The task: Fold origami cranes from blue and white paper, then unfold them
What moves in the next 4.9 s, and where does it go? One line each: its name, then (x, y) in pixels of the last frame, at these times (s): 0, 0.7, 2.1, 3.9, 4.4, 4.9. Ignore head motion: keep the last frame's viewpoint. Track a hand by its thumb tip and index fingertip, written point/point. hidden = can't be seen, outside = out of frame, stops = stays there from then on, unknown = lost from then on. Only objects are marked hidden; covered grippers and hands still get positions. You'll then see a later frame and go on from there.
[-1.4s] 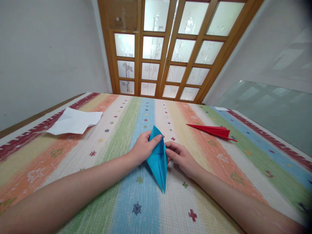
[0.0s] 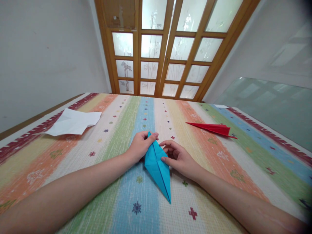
blue origami paper: (158, 166) (159, 166) (170, 157) (165, 162) stops
left hand: (158, 133)/(156, 140) (155, 130)/(158, 138) (153, 150)/(145, 153) (152, 168)/(148, 167) (142, 164)/(138, 166) (137, 161)/(132, 164)
right hand: (161, 158)/(160, 147) (159, 158)/(156, 140) (169, 159)/(177, 163) (181, 179)/(185, 183) unknown

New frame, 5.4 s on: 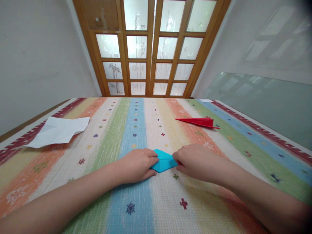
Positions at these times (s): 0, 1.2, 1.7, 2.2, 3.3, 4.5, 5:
blue origami paper: (161, 161) (161, 166) (156, 172) (155, 174) (154, 174) (152, 174) (151, 175)
left hand: (157, 173)/(157, 166) (157, 172)/(153, 173) (149, 170)/(146, 176) (150, 174)/(153, 174) (147, 185)/(161, 186) (138, 164)/(147, 162) (139, 171)/(151, 169)
right hand: (180, 162)/(181, 166) (167, 166)/(167, 171) (164, 160)/(159, 165) (161, 165)/(159, 168) (159, 155)/(161, 152) (155, 183)/(163, 173) (159, 189)/(161, 175)

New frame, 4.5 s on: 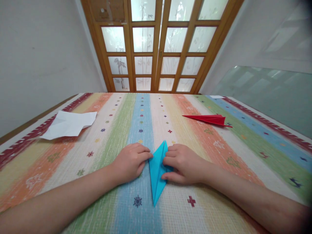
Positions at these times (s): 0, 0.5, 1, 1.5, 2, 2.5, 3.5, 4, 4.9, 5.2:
blue origami paper: (159, 170) (159, 171) (160, 173) (158, 166) stops
left hand: (145, 160)/(154, 158) (146, 166)/(159, 166) (152, 167)/(157, 167) (156, 176)/(159, 175) (148, 176)/(154, 161) (153, 174)/(155, 165) (156, 183)/(161, 168) (154, 174)/(160, 171) unknown
right hand: (162, 179)/(170, 170) (167, 185)/(168, 172) (166, 183)/(168, 172) (164, 165)/(158, 164) (166, 173)/(159, 166) (166, 166)/(162, 164) (170, 166)/(165, 168) (163, 164)/(166, 164) (165, 163)/(158, 163) (166, 162)/(160, 161)

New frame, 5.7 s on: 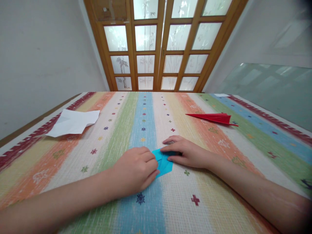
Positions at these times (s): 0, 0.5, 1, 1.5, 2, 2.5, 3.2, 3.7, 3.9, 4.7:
blue origami paper: (161, 162) (162, 160) (163, 159) (163, 156) (159, 155) (159, 155) (160, 162) (157, 162) (154, 149) (166, 162)
left hand: (158, 175)/(153, 172) (159, 184)/(166, 169) (156, 169)/(161, 164) (154, 164)/(159, 161) (152, 161)/(157, 157) (146, 153)/(152, 152) (153, 149)/(163, 168) (160, 163)/(160, 167) (158, 152)/(156, 155) (160, 152)/(163, 174)
right hand: (169, 159)/(160, 152) (172, 151)/(165, 143) (168, 150)/(163, 148) (169, 146)/(165, 143) (170, 162)/(162, 149) (174, 162)/(160, 147) (176, 157)/(174, 149) (179, 142)/(177, 130) (174, 146)/(169, 139) (166, 157)/(165, 163)

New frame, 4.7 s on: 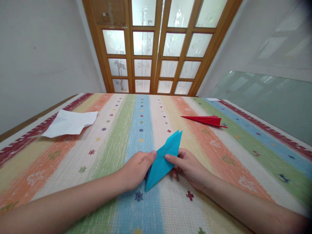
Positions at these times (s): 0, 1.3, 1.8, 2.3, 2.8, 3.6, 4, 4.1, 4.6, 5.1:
blue origami paper: (163, 160) (161, 174) (163, 165) (172, 156) (166, 176) (166, 164) (168, 165) (167, 165) (164, 160) (161, 167)
left hand: (158, 150)/(161, 171) (162, 156)/(158, 164) (162, 157)/(159, 164) (162, 170)/(156, 177) (166, 165)/(157, 168) (163, 162)/(158, 160) (164, 163)/(156, 165) (164, 163)/(159, 162) (160, 160)/(158, 164) (159, 164)/(160, 151)
right hand: (164, 155)/(162, 161) (157, 168)/(162, 174) (161, 159)/(162, 166) (170, 148)/(173, 157) (160, 170)/(158, 174) (161, 163)/(162, 167) (163, 166)/(161, 168) (163, 166)/(160, 168) (165, 165)/(166, 169) (166, 172)/(160, 167)

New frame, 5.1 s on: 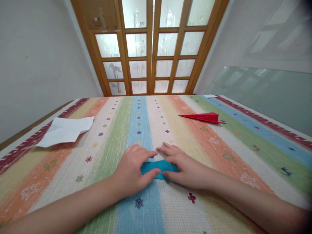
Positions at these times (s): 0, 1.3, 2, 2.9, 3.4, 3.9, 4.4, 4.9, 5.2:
blue origami paper: (159, 170) (156, 173) (159, 173) (158, 172) (155, 173) (153, 173) (152, 173) (154, 169) (158, 163)
left hand: (157, 167)/(157, 154) (153, 168)/(160, 166) (157, 176)/(159, 176) (150, 185)/(155, 177) (143, 187)/(147, 185) (144, 180)/(140, 188) (146, 173)/(141, 172) (157, 201)/(150, 204) (156, 191)/(151, 192)
right hand: (165, 175)/(159, 170) (162, 173)/(164, 172) (163, 173)/(164, 174) (173, 183)/(163, 175) (168, 185)/(168, 180) (162, 179)/(158, 174) (159, 181)/(154, 170) (160, 179)/(153, 166) (164, 172)/(157, 152)

